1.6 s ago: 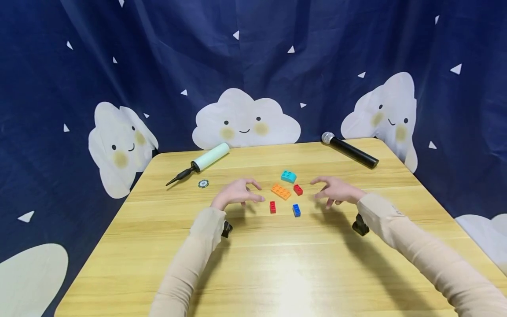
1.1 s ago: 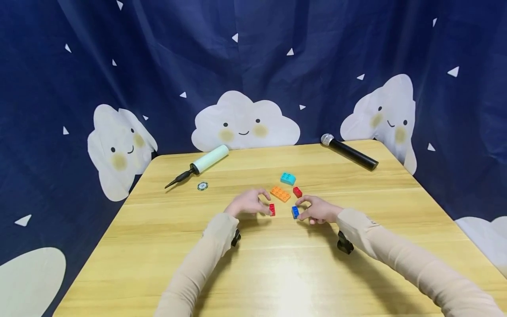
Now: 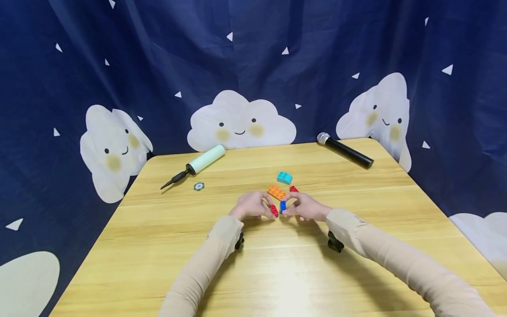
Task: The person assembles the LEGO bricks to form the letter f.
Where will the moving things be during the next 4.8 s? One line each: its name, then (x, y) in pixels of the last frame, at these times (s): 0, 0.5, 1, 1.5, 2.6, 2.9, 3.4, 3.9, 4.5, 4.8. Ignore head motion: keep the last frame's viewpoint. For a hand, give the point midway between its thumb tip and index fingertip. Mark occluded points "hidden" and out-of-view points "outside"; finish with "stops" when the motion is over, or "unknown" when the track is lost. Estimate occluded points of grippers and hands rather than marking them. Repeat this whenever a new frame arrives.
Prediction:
small blue LEGO brick: (283, 207) (276, 205) (274, 206) (274, 207) (273, 207) (274, 208) (273, 209) (274, 211) stops
left hand: (273, 213) (274, 212) (274, 214) (272, 215) (272, 216) (271, 217) (272, 217) (272, 219) (267, 200) (270, 194)
right hand: (282, 208) (275, 208) (274, 209) (273, 210) (272, 211) (272, 212) (272, 212) (273, 214) (271, 217) (271, 220)

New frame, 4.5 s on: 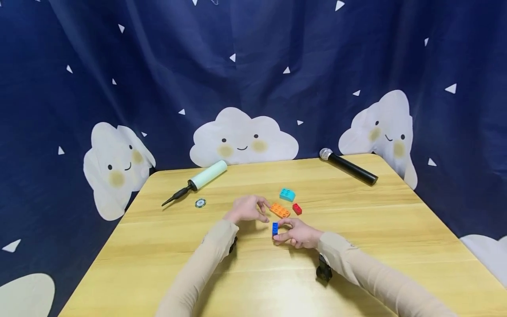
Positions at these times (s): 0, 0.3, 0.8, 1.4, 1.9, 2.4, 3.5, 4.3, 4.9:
orange LEGO plate: (280, 210) (280, 210) (279, 211) (272, 209) (274, 225) stops
left hand: (269, 216) (273, 210) (273, 210) (264, 212) (266, 228) (270, 229) stops

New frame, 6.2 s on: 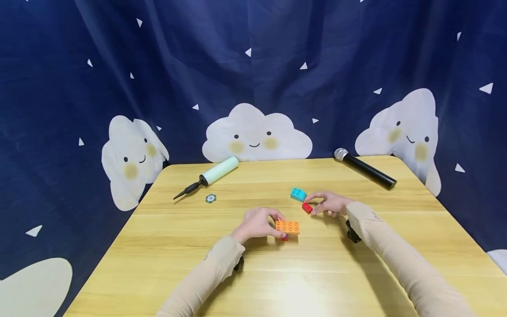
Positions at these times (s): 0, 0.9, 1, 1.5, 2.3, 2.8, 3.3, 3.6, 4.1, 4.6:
small red LEGO brick: (307, 208) (307, 210) (305, 210) (290, 213) (285, 222) stops
right hand: (308, 208) (306, 211) (305, 211) (290, 216) (284, 227) stops

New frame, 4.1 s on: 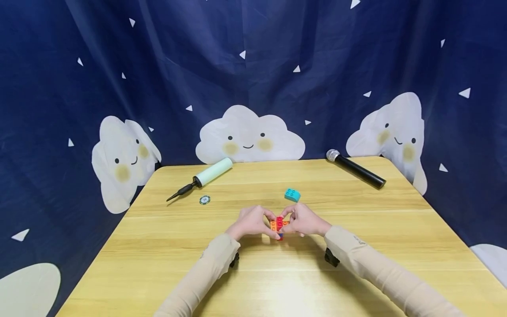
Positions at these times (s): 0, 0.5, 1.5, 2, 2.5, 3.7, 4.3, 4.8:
right hand: (279, 228) (278, 225) (271, 225) (277, 226) (277, 227) (298, 197) stops

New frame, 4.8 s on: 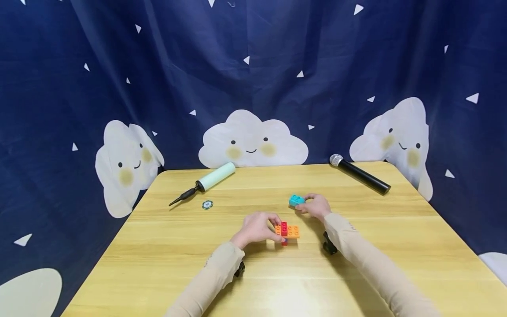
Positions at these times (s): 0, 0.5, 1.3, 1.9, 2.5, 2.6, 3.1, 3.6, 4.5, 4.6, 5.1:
teal LEGO brick: (297, 201) (293, 204) (291, 221) (291, 222) stops
right hand: (299, 204) (294, 207) (291, 223) (291, 226) (291, 227) (291, 227) (291, 228) (291, 226) (297, 235) (295, 236) (294, 237)

